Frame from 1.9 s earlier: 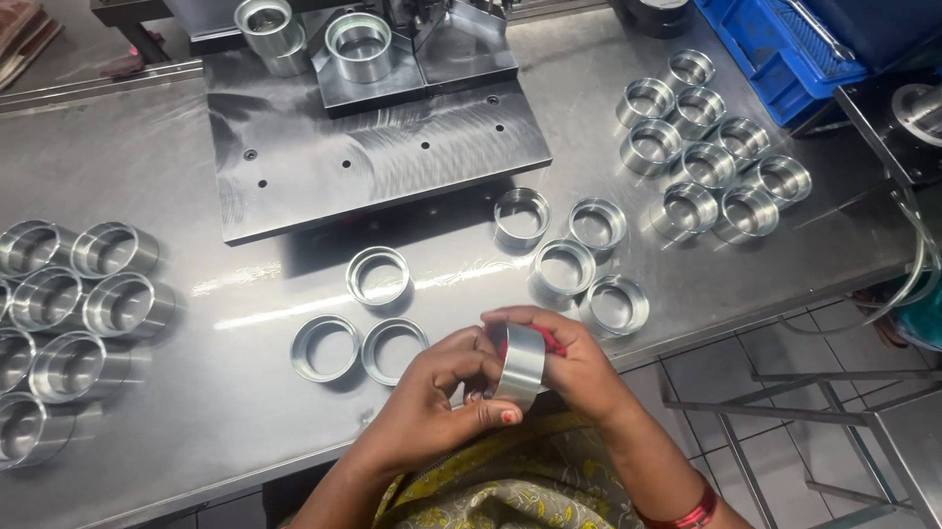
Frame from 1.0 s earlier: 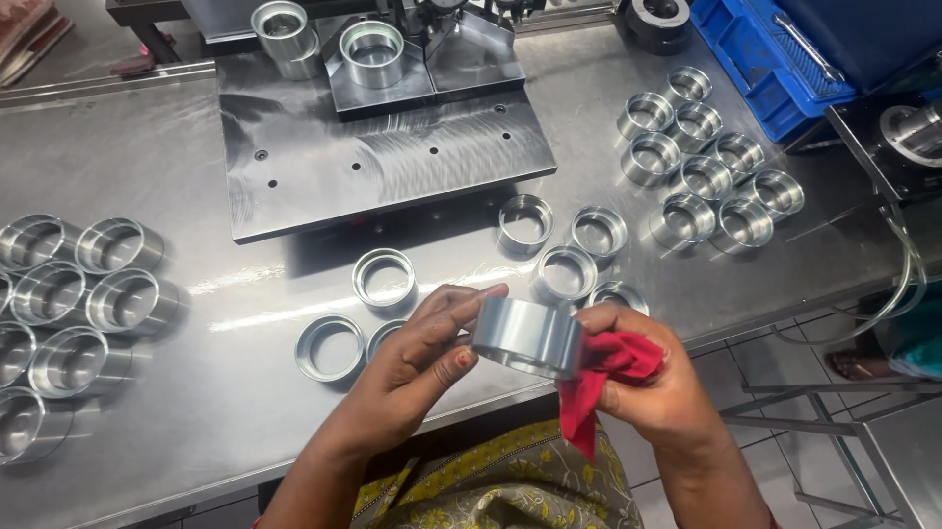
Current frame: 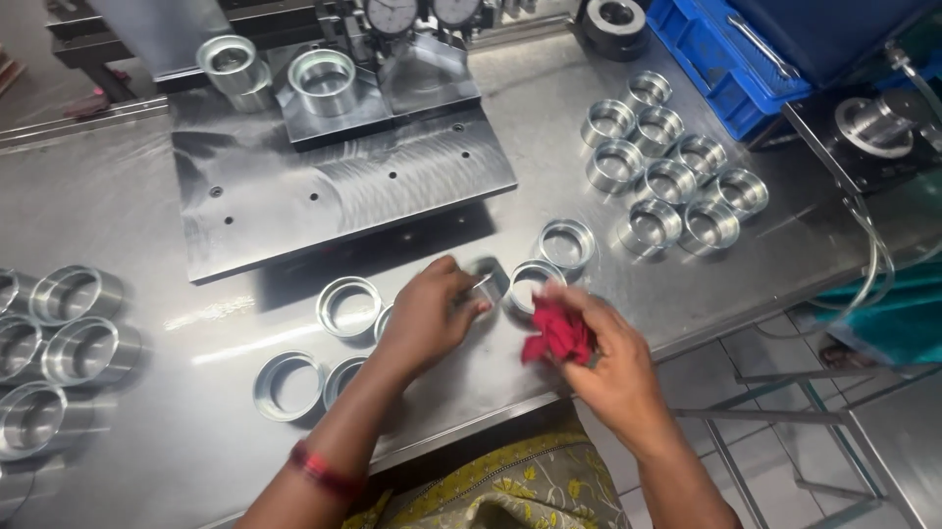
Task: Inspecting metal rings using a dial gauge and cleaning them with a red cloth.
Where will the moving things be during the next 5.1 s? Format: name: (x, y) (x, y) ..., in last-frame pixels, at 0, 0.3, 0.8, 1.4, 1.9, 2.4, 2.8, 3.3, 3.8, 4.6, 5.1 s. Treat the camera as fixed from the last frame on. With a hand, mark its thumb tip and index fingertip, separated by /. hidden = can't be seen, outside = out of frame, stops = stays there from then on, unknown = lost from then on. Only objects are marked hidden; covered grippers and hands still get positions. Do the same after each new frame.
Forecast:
red cloth: (559, 332) (517, 337) (510, 331) (564, 378) (498, 396) (562, 338) (527, 355) (559, 408) (532, 414) (619, 335) (576, 366)
shiny metal ring: (487, 282) (498, 351) (473, 371) (463, 370) (451, 392) (443, 388) (435, 384) stops
shiny metal ring: (536, 287) (536, 287) (536, 287) (536, 287) (536, 287) (531, 341) (521, 380) (513, 366) (473, 354) (455, 289) (455, 289)
shiny metal ring: (588, 315) (588, 315) (588, 315) (588, 315) (588, 315) (588, 315) (588, 315) (588, 315) (588, 315) (571, 318) (550, 380)
left hand: (481, 308)/(476, 300) (498, 397)/(490, 381) (489, 424)/(483, 399) (440, 360)/(465, 305) (452, 336)/(488, 289) (551, 363)/(542, 349) (526, 427)/(510, 402) (473, 410)/(485, 387) (400, 344)/(469, 283) (521, 345)/(560, 325) (552, 432)/(541, 410)
right hand: (547, 360)/(532, 304) (483, 354)/(467, 327) (499, 357)/(472, 325) (539, 397)/(535, 349) (515, 394)/(486, 365) (579, 358)/(555, 308) (518, 374)/(493, 340) (552, 400)/(521, 342) (525, 416)/(513, 380) (610, 345)/(618, 309) (534, 385)/(520, 344)

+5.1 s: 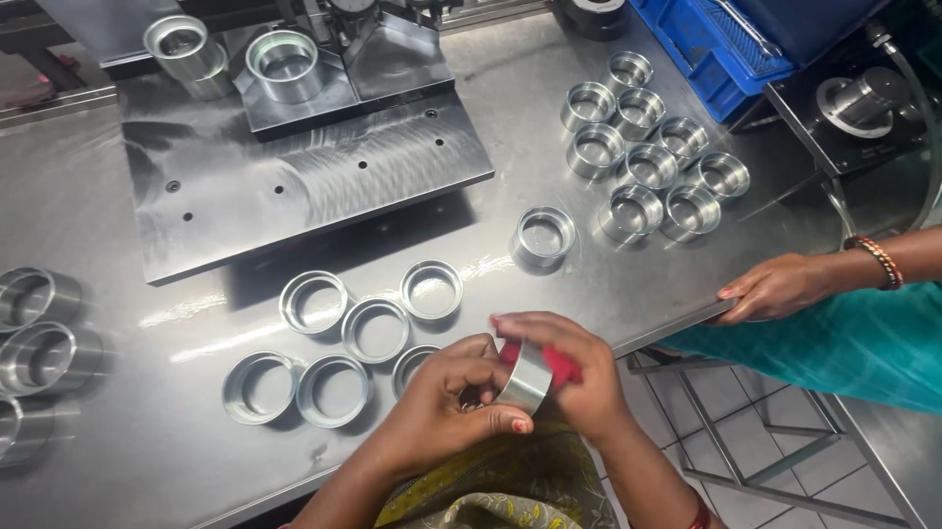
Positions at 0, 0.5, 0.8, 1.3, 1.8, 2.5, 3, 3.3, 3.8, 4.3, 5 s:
red cloth: (552, 363) (531, 355) (582, 393) (527, 371) (601, 341) (506, 389) (564, 369) (572, 376) (532, 335) (540, 338) (560, 317)
shiny metal ring: (375, 331) (375, 331) (375, 331) (375, 331) (375, 331) (375, 331) (375, 331) (375, 331) (375, 331) (375, 331) (398, 344)
shiny metal ring: (415, 370) (415, 370) (415, 370) (415, 370) (415, 370) (415, 370) (415, 370) (415, 370) (415, 370) (415, 370) (346, 468)
shiny metal ring: (525, 378) (504, 386) (506, 368) (487, 334) (467, 345) stops
shiny metal ring: (543, 237) (543, 237) (543, 237) (543, 237) (534, 246) (473, 396) (486, 354) (490, 341) (508, 286) (494, 298) (536, 283)
shiny metal ring: (313, 303) (313, 303) (313, 303) (313, 303) (313, 303) (313, 303) (313, 303) (313, 303) (313, 303) (313, 303) (333, 309)
left hand: (528, 432)/(517, 408) (507, 443)/(494, 417) (450, 381)/(478, 358) (430, 320)/(458, 275) (532, 282)/(529, 273) (496, 433)/(502, 387) (440, 387)/(463, 366) (443, 363)/(468, 296) (325, 363)/(343, 293) (351, 374)/(323, 299) (433, 382)/(415, 307)
right hand: (510, 382)/(495, 342) (502, 382)/(482, 338) (576, 407)/(542, 355) (521, 369)/(505, 350) (623, 359)/(596, 330) (515, 400)/(466, 345) (548, 394)/(512, 348) (553, 396)/(538, 334) (526, 328)/(519, 298) (542, 336)/(529, 300) (557, 323)/(542, 291)

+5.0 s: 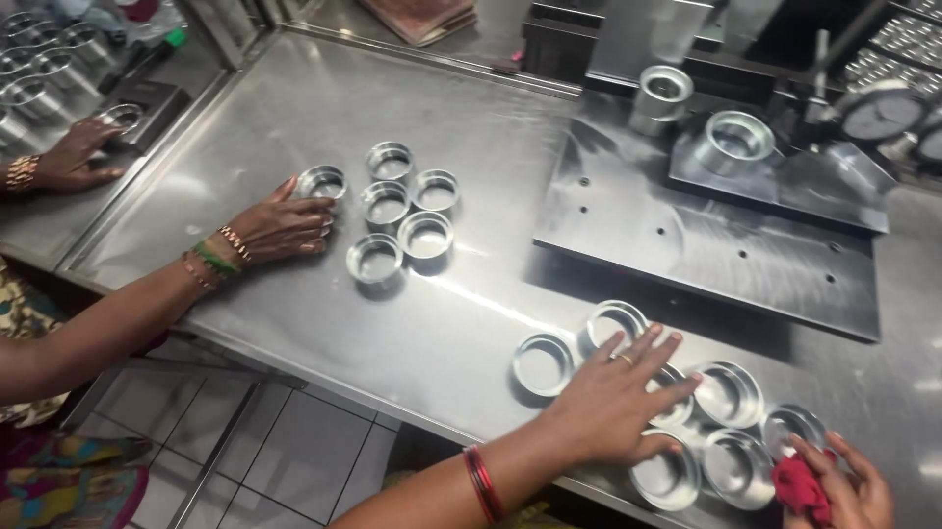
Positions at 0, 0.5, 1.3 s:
red cloth: (799, 486) (788, 461) (638, 400)
shiny metal ring: (665, 397) (662, 380) (567, 344)
shiny metal ring: (664, 472) (644, 453) (551, 426)
shiny metal ring: (726, 394) (718, 380) (615, 321)
shiny metal ring: (734, 467) (741, 448) (613, 403)
shiny metal ring: (793, 435) (806, 418) (680, 352)
shiny metal ring: (615, 331) (622, 325) (530, 292)
shiny metal ring: (543, 366) (543, 360) (470, 316)
left hand: (680, 452)/(699, 377) (673, 438)/(706, 386) (575, 406)/(598, 330)
right hand: (790, 489)/(794, 446) (797, 450)/(792, 415) (643, 422)/(628, 337)

